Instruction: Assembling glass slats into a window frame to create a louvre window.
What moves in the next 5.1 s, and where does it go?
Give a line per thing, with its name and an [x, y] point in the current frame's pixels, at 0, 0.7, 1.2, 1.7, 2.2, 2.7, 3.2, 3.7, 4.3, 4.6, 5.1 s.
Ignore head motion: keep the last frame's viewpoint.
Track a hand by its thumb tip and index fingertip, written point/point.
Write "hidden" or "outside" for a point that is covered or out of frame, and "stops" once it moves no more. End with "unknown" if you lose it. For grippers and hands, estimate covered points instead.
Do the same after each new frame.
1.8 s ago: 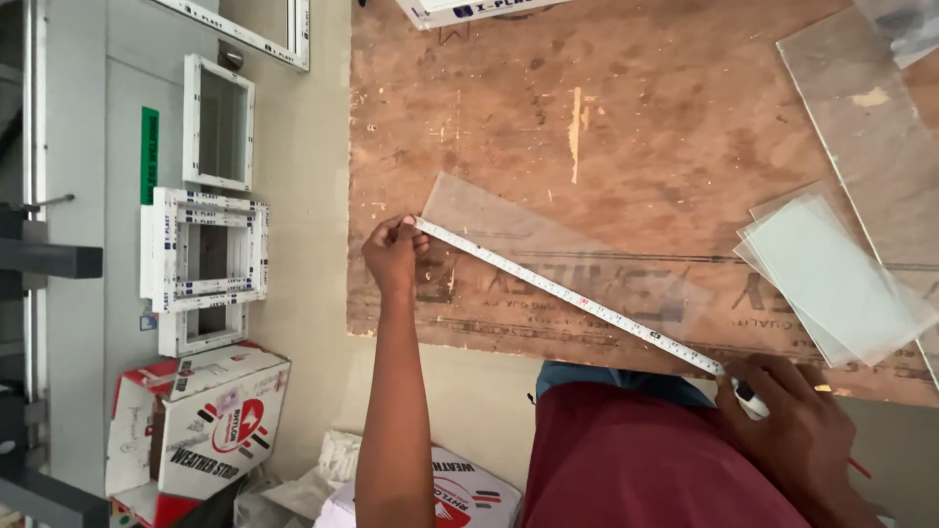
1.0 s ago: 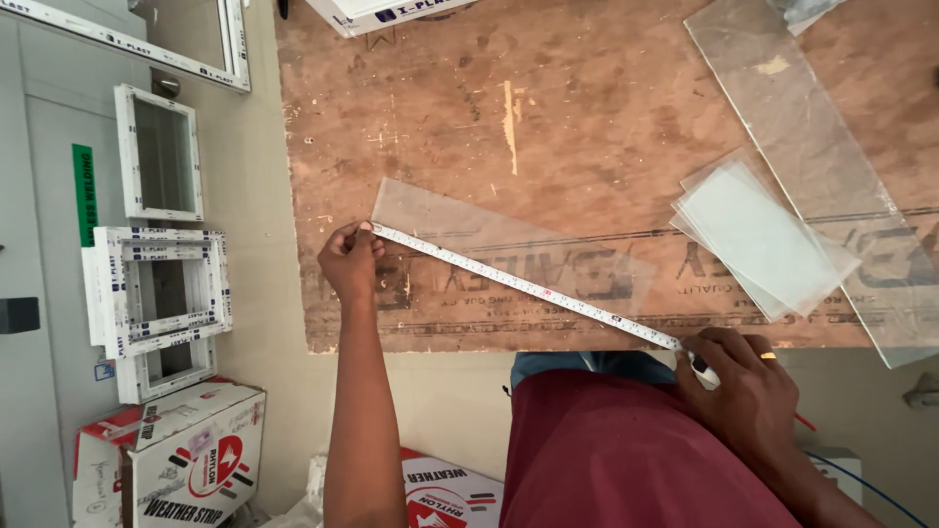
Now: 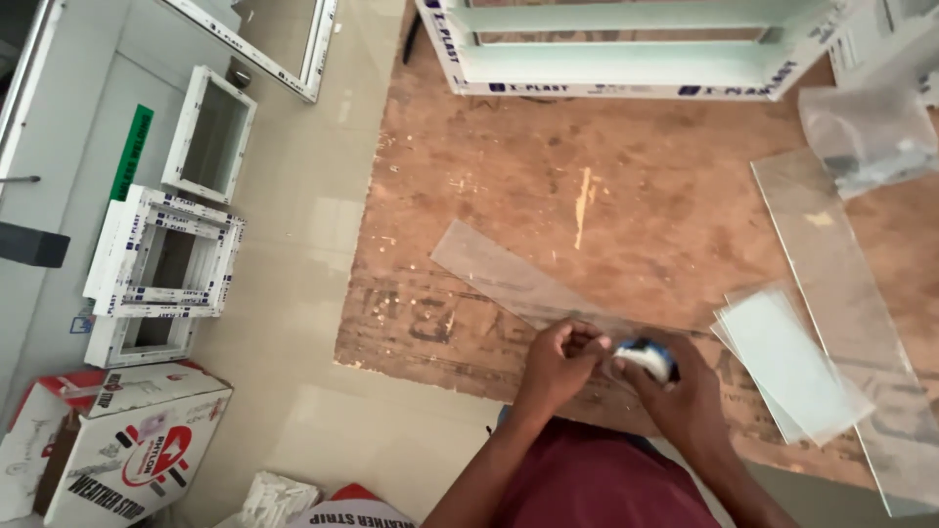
white and blue tape measure: [643, 361] [647, 301] stops
red pencil: [753, 429] [695, 309] stops
frosted glass slat: [528, 295] [553, 314] [538, 312] [545, 316] [562, 298] [600, 269] [680, 187] [598, 81] [581, 81] [578, 81] [574, 62]
frosted glass slat: [616, 53] [616, 53] [616, 53] [616, 53] [613, 80] [594, 72] [503, 113] [435, 273] [439, 273] [444, 273] [452, 275]
left hand: [602, 342]/[597, 337] [542, 265]/[538, 233] [580, 192]/[588, 160] [552, 112]/[567, 76] [556, 91]/[563, 81] [543, 79]/[555, 55] [393, 145]/[395, 115] [363, 289]/[369, 268] [376, 291]/[382, 267] [383, 289]/[391, 267] [394, 291]/[402, 269]
right hand: [619, 364]/[640, 336] [571, 330]/[586, 281] [537, 346]/[553, 282] [552, 343]/[550, 292] [578, 310]/[572, 288] [619, 280]/[610, 264] [705, 201]/[697, 190] [609, 85]/[614, 79] [594, 85]/[594, 78] [592, 83]/[587, 75] [596, 64]/[579, 57]

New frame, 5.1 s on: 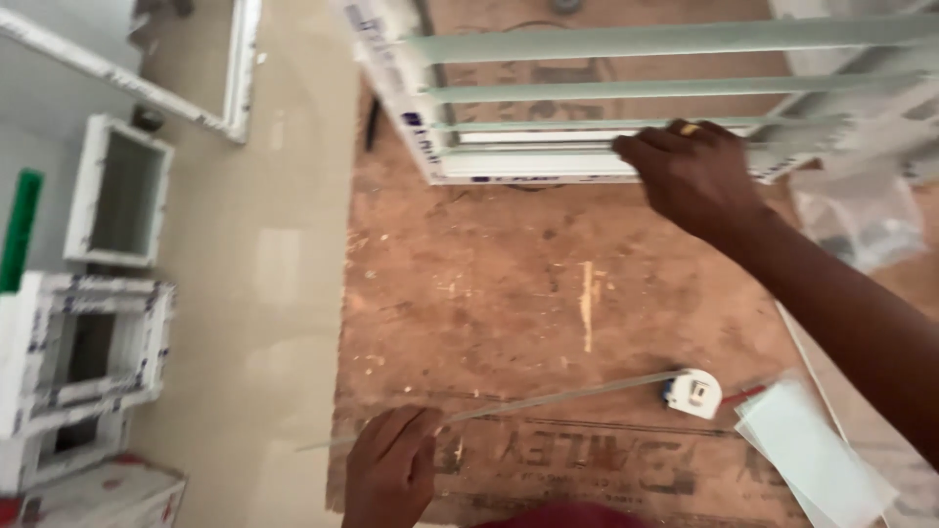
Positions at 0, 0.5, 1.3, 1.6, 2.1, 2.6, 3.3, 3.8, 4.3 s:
right hand: [644, 154]/[623, 145] [643, 146]/[623, 140] [637, 147]/[623, 143] [629, 150]/[621, 145] [624, 152]/[618, 146] [628, 152]/[617, 146] [637, 158]/[635, 159] [645, 159]/[640, 160] [625, 181]/[620, 160]

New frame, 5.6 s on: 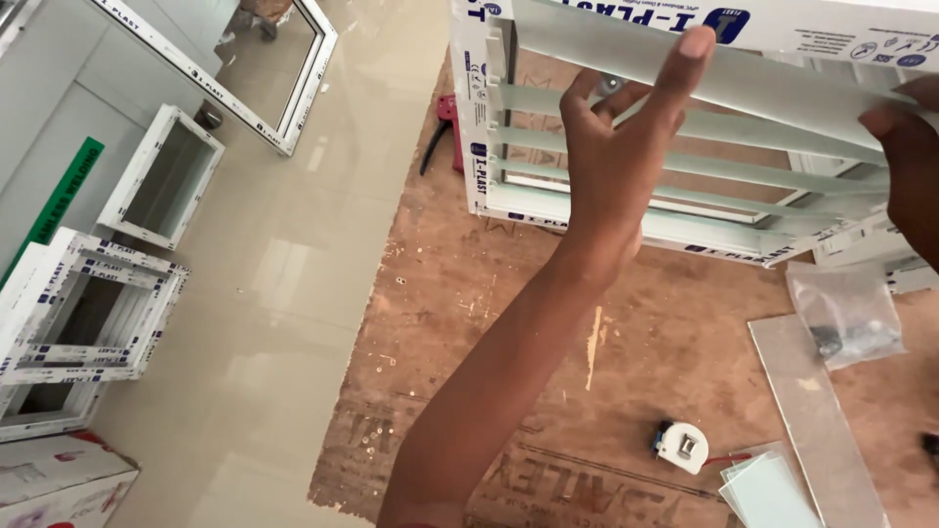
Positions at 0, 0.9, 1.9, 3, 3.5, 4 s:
frosted glass slat: [719, 81] [721, 56] [725, 35] [725, 60] [785, 83] [785, 83]
left hand: [699, 68]/[641, 60] [666, 25]/[582, 54] [653, 6]/[597, 34] [610, 46]/[521, 50] [517, 245]/[480, 219] [464, 395]/[448, 374]
right hand: [876, 134]/[864, 125] [871, 88]/[882, 66] [855, 49]/[871, 37] [845, 85]/[843, 96] [783, 315]/[791, 317] [648, 465]/[657, 452]

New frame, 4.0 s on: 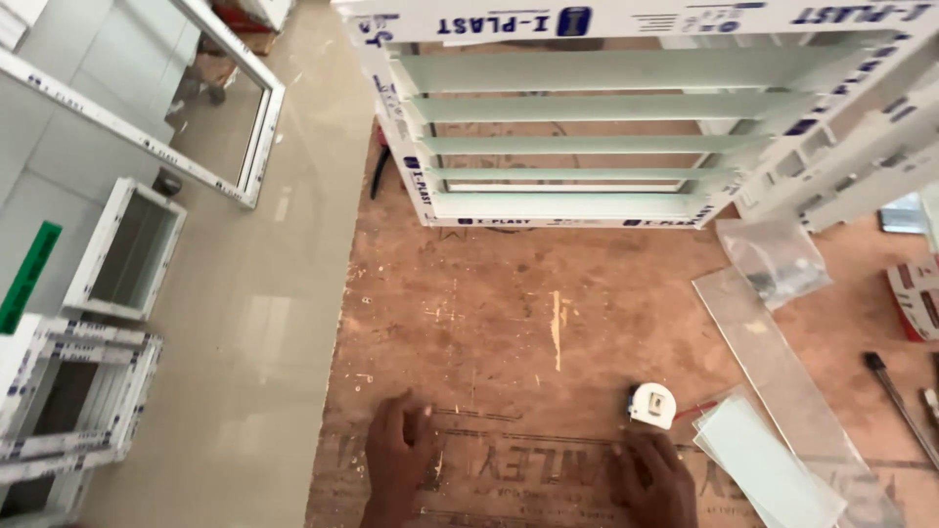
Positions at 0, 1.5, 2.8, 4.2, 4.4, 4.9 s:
left hand: [431, 414]/[414, 396] [348, 397]/[301, 374] [354, 475]/[298, 426] [346, 447]/[293, 411] [352, 450]/[298, 409] [357, 483]/[299, 437]
right hand: [620, 454]/[627, 439] [654, 493]/[665, 487] outside outside outside outside

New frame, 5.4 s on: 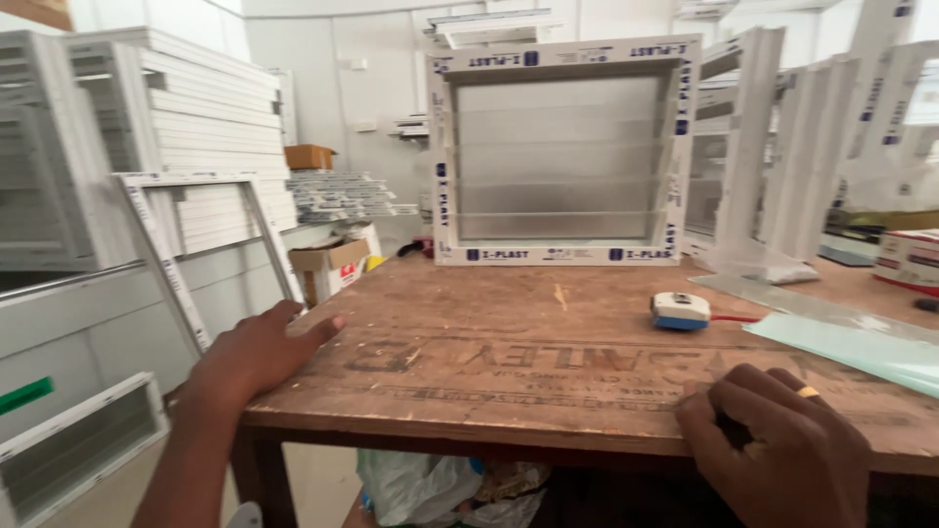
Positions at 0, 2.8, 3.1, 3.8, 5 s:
frosted glass slat: [555, 227] [555, 227] [555, 227] [532, 217] [528, 185]

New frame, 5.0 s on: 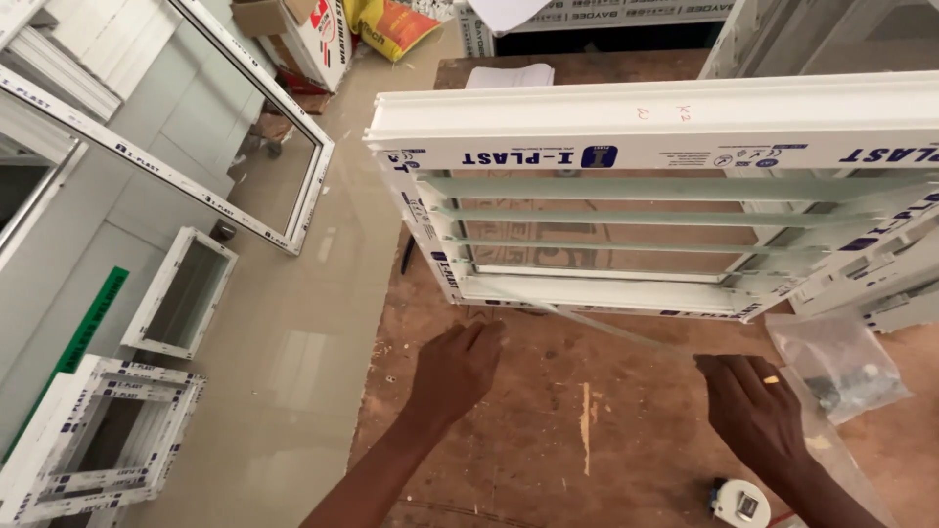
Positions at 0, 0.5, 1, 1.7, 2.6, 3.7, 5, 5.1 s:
frosted glass slat: [602, 327] [572, 426] [478, 500] stops
frosted glass slat: [602, 270] [602, 270] [602, 270] [604, 265] [500, 451] [478, 490] [441, 497] [441, 497]
frosted glass slat: [616, 246] [616, 246] [616, 246] [616, 246] [616, 246] [616, 246] [564, 336] [541, 390]
left hand: [499, 343]/[497, 327] [474, 401]/[485, 397] [398, 495]/[410, 481] [503, 296]/[506, 275] [398, 439]/[413, 425] [395, 504]/[400, 483] [421, 327]/[438, 309] [409, 378]/[425, 361]
right hand: [712, 376]/[703, 363] [667, 455]/[660, 444] outside/[566, 522] [694, 303]/[696, 290] [626, 464]/[608, 449] outside/[558, 506] unknown

